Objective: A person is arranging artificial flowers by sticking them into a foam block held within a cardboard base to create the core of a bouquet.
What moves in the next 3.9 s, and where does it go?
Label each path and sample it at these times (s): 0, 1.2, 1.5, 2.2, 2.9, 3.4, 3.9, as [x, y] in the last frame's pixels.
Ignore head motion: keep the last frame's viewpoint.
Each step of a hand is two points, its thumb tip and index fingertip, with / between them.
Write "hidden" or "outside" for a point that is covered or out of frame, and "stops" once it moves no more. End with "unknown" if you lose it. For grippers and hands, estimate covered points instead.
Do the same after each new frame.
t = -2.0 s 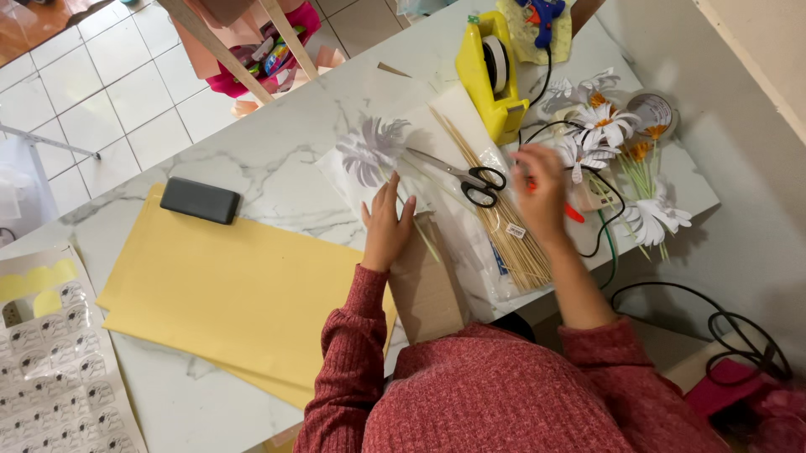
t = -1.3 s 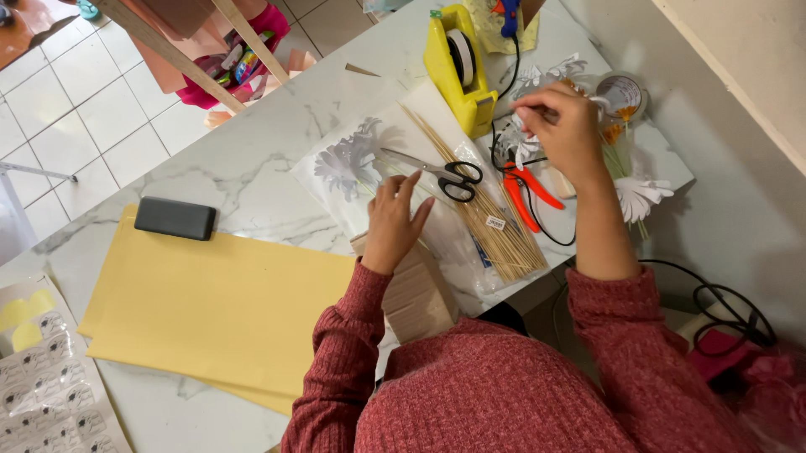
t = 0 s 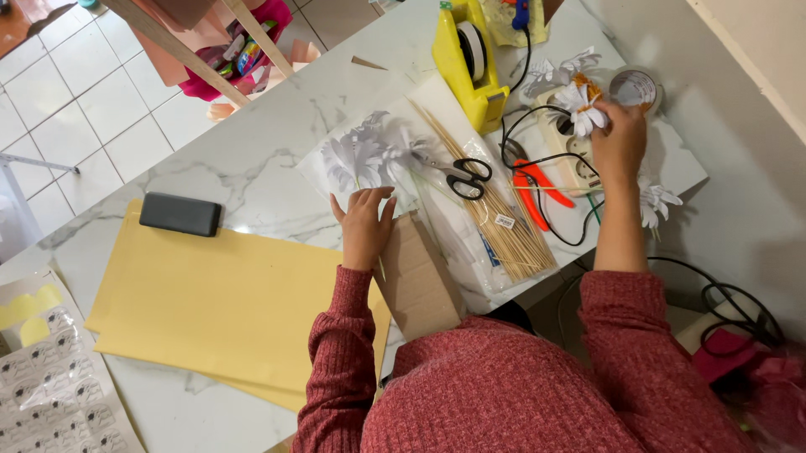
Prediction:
white paper flower with green stem: [350, 164] [346, 177] [343, 169] [325, 178] [296, 172] [287, 177] [313, 186]
white paper flower with green stem: [581, 108] [425, 141] [426, 120] stops
white paper flower with green stem: [655, 203] [655, 203] [655, 203] [655, 203] [468, 169] [450, 127] [450, 140]
bunch of orange and white paper flowers: [587, 88] [587, 88] [587, 88] [603, 49] [389, 132] stops
left hand: [393, 200]/[392, 191] [373, 213]/[367, 204] [376, 217]/[371, 206] [366, 222]/[363, 213] [345, 219]/[338, 206] [340, 217]/[334, 204] [372, 218]/[362, 221]
right hand: [598, 128]/[597, 105] [435, 138]/[430, 133] [556, 129]/[550, 119] [624, 108]/[638, 112] [412, 197]/[407, 180] [463, 193]/[459, 188] [390, 219]/[385, 214]

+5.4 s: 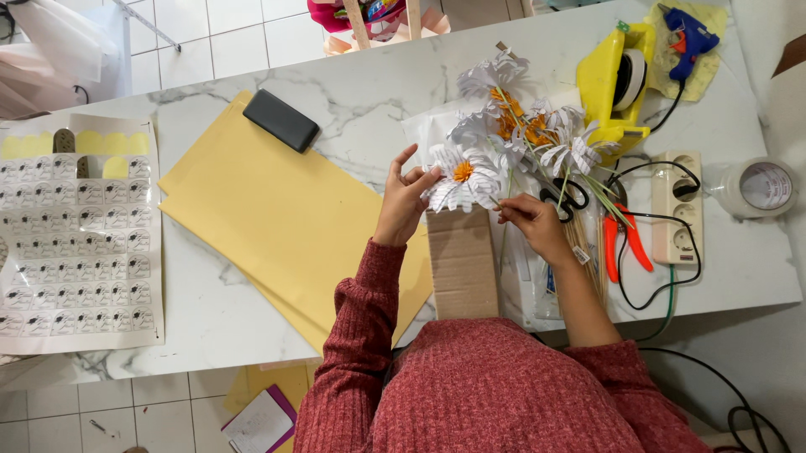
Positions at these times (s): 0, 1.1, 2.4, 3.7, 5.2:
white paper flower with green stem: [463, 177] [477, 135] [474, 148] [449, 157] [447, 154]
left hand: [435, 170]/[415, 148] [437, 177]/[420, 153] [435, 156]/[426, 148] [453, 165]/[447, 162] [443, 162]/[441, 163]

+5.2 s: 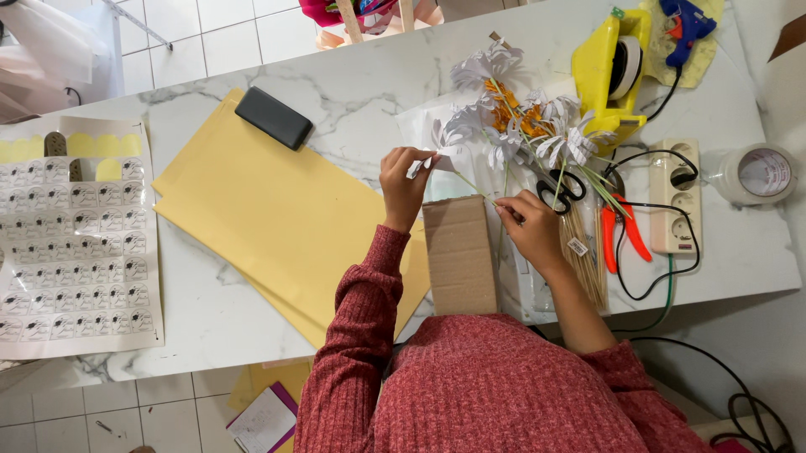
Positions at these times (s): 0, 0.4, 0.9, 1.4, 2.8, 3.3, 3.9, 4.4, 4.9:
white paper flower with green stem: [440, 148] [438, 150] [436, 155] [435, 150] [432, 48] [425, 51] [419, 81] [417, 84] [419, 87]
left hand: [436, 156]/[434, 158] [421, 153]/[423, 160] [454, 161]/[436, 142] [425, 145]/[425, 148] [438, 216]/[440, 194] [443, 212]/[446, 193] [429, 178]/[435, 171] [440, 175]/[441, 175] [441, 182]/[442, 187]
right hand: [499, 208]/[497, 202] [499, 208]/[499, 201] [495, 207]/[494, 201] [495, 206]/[495, 202] [438, 150]/[436, 144] [437, 165]/[439, 161] [439, 184]/[441, 179] [437, 187]/[438, 184] [441, 191]/[442, 189]

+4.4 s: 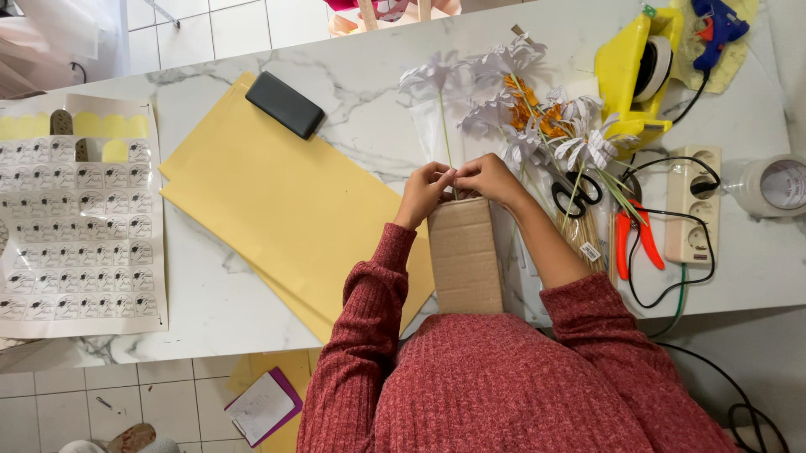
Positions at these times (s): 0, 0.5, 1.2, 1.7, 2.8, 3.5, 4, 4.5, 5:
white paper flower with green stem: [438, 78] [440, 81] [438, 53] [441, 45] [445, 68] [447, 73] [445, 88] [436, 91] [437, 89]
left hand: [456, 173]/[457, 173] [458, 180]/[457, 185] [463, 206]/[428, 167] [460, 211]/[424, 165] [464, 212]/[428, 170] stops

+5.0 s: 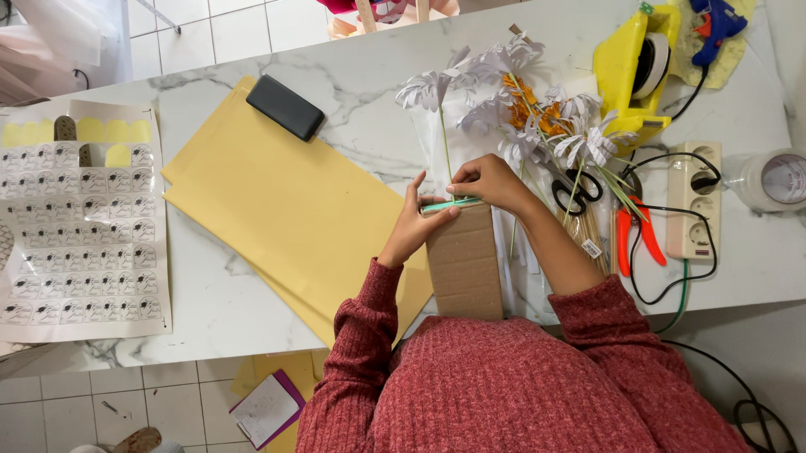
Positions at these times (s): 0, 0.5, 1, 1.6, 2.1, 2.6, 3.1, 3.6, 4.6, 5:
white paper flower with green stem: [432, 91] [428, 90] [413, 90] [403, 94] [402, 93] [432, 83] [429, 98] [423, 94] [410, 95] [410, 96]
white paper flower with green stem: [519, 145] [519, 145] [519, 145] [547, 31] [530, 58] [519, 81] [519, 81] [519, 81] [498, 18] [474, 29]
left hand: [457, 210]/[421, 173] [458, 210]/[426, 173] [447, 209]/[444, 195] [417, 185]/[436, 201] [434, 188]/[433, 187] [450, 232]/[445, 195] [448, 237]/[442, 202] [446, 234]/[438, 200] [439, 237]/[431, 205] [439, 237]/[431, 204]
right hand: [448, 193]/[448, 186] [455, 174]/[456, 164] [507, 237]/[513, 238] [499, 147]/[496, 142] [494, 151]/[495, 145] [449, 170]/[446, 170] [449, 190]/[449, 187] [479, 145]/[477, 149] [467, 153]/[462, 151] [455, 165]/[454, 161]

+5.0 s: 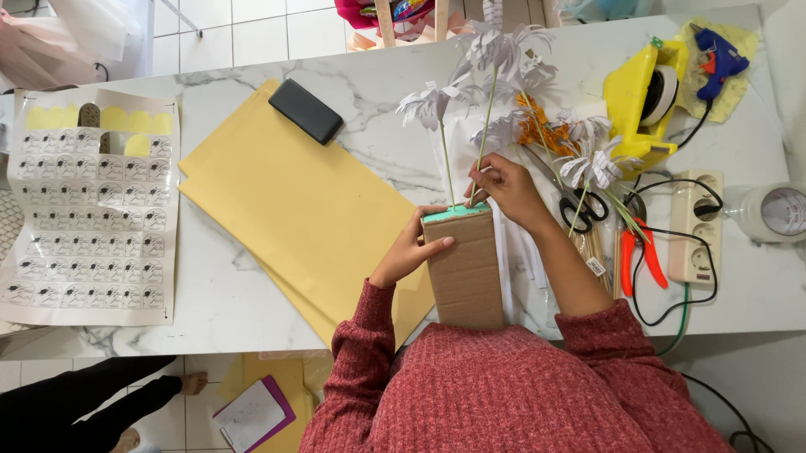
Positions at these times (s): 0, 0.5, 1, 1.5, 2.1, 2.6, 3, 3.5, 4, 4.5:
white paper flower with green stem: [499, 48] [507, 53] [498, 50] [505, 48] [508, 59] [495, 64] [495, 62] [500, 77] [498, 80] [504, 87]
right hand: [471, 174]/[471, 170] [470, 176]/[469, 173] [467, 184]/[466, 177] [469, 183]/[468, 176] [469, 191]/[473, 185] [465, 202]/[470, 196] [469, 184]/[473, 183] [472, 195]/[476, 194] stops

